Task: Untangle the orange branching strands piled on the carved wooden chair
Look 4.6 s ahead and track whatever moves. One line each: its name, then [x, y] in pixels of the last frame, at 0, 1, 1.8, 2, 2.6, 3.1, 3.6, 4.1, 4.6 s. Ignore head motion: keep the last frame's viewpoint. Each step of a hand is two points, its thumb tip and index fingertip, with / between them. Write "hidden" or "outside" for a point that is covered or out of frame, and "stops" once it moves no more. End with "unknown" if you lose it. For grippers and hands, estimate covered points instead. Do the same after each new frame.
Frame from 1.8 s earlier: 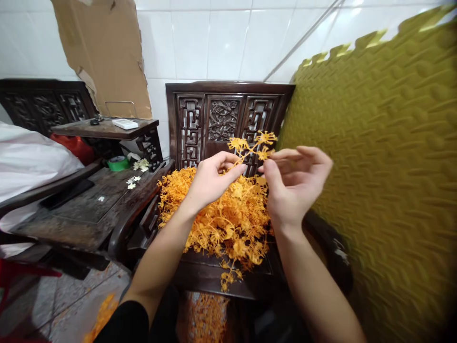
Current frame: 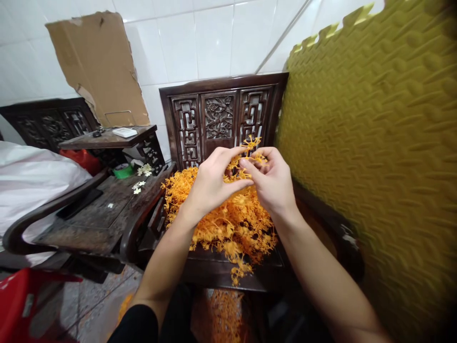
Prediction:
orange branching strand: [246, 160] [239, 166] [253, 240] [250, 223] [265, 231] [245, 193] [251, 201] [253, 211] [245, 182]
handful of orange florets: hidden hidden hidden hidden [232, 176] [214, 177] hidden hidden hidden
left hand: [251, 179]/[248, 151] [250, 165]/[239, 162] [236, 174]/[226, 172] [245, 172]/[237, 170] [240, 172]/[223, 174] [224, 159]/[224, 168] unknown
right hand: [238, 160]/[253, 156] [243, 161]/[242, 154] [259, 178]/[253, 173] [254, 172]/[247, 169] [296, 168]/[290, 174] [249, 168]/[247, 172] [249, 162]/[252, 168] [268, 155]/[265, 165] [233, 182]/[230, 172]

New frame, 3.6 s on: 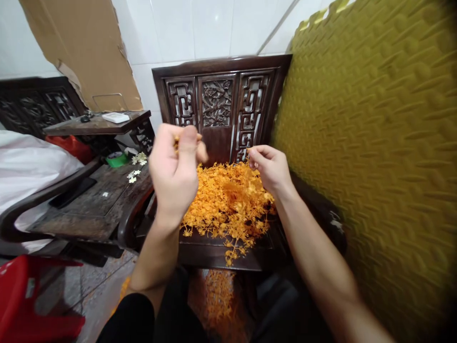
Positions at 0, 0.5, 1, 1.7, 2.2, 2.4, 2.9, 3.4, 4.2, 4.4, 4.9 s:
orange branching strand: [246, 189] [248, 198] [242, 169] [247, 173] [247, 167] [249, 169] [283, 167] [282, 166] [234, 166] [237, 174] [248, 151]
right hand: [246, 150]/[249, 156] [268, 141]/[263, 152] [230, 169]/[228, 160] [235, 160]/[240, 167] [237, 153]/[238, 161] [233, 155]/[235, 162] [275, 136]/[277, 147] [281, 130]/[255, 138] [242, 170]/[242, 158] [237, 168]/[250, 166] [236, 158]/[264, 166]

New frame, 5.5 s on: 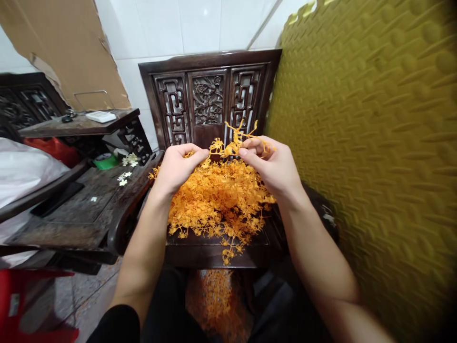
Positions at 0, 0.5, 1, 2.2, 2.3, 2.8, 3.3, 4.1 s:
orange branching strand: [236, 146] [240, 146] [234, 149] [263, 138] [260, 138] [244, 148] [245, 146] [241, 151]
handful of orange florets: [189, 154] hidden hidden hidden hidden hidden hidden [197, 159]
left hand: [210, 153]/[205, 162] [240, 184]/[231, 182] [240, 167]/[231, 169] [220, 162]/[225, 163] [220, 156]/[223, 159] [236, 183]/[216, 141] [236, 179]/[219, 181] [217, 155]/[220, 150]
right hand: [237, 152]/[241, 151] [242, 146]/[246, 146] [237, 151]/[239, 151] [262, 136]/[263, 143] [258, 138]/[260, 145] [246, 150]/[247, 158] [249, 148]/[249, 155] [241, 157]/[245, 160]

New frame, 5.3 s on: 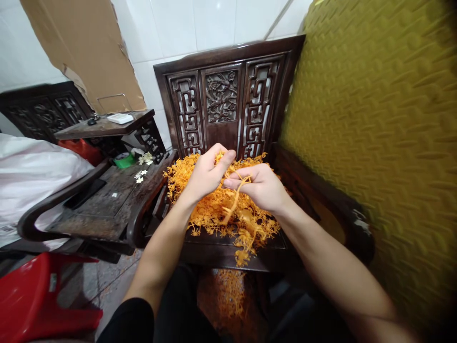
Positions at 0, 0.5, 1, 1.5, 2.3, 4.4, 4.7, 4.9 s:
orange branching strand: [234, 191] [225, 180] [230, 187] [233, 201] [234, 183] hidden hidden hidden
handful of orange florets: [219, 157] [212, 156] [185, 154] [194, 164] [211, 161] [153, 210] [126, 288] [118, 312]
left hand: [237, 149]/[229, 162] [220, 139]/[215, 156] [187, 126]/[197, 148] [191, 127]/[215, 150] [234, 150]/[233, 168] [175, 207]/[170, 214] [103, 268]/[115, 276] [123, 280]/[123, 273]
right hand: [222, 184]/[232, 193] [220, 182]/[224, 189] [218, 191]/[225, 198] [223, 201]/[223, 204] [223, 182]/[221, 181] unknown

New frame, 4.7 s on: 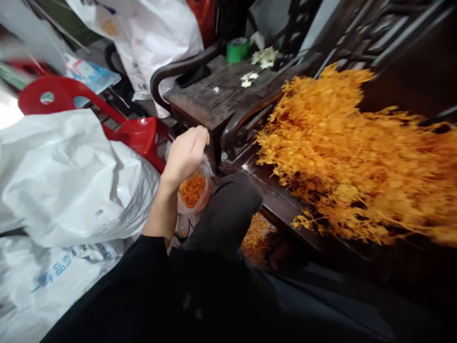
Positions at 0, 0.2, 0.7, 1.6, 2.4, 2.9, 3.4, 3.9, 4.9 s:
handful of orange florets: [223, 160] [193, 175] hidden hidden hidden hidden hidden hidden hidden
left hand: [211, 134]/[212, 148] [202, 159]/[201, 155] outside unknown

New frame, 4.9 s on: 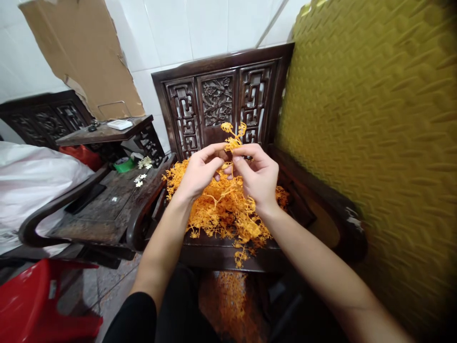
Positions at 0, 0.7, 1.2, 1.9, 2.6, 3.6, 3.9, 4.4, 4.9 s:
orange branching strand: [233, 145] [233, 149] [228, 158] [223, 187] [221, 189] [225, 179] [220, 180] [227, 193] [241, 219]
left hand: [222, 162]/[230, 147] [227, 161]/[222, 143] [243, 156]/[230, 138] [229, 146]/[222, 166] [216, 145]/[217, 166] [217, 136]/[225, 160] [216, 137]/[217, 164] [237, 150]/[224, 174] [235, 148]/[228, 175]
right hand: [232, 156]/[233, 155] [234, 154]/[236, 149] [232, 162]/[223, 163] [217, 164]/[225, 164] [225, 172]/[233, 169] [225, 169]/[227, 169] [216, 177]/[215, 178] [220, 186]/[226, 193] [253, 182]/[254, 190]

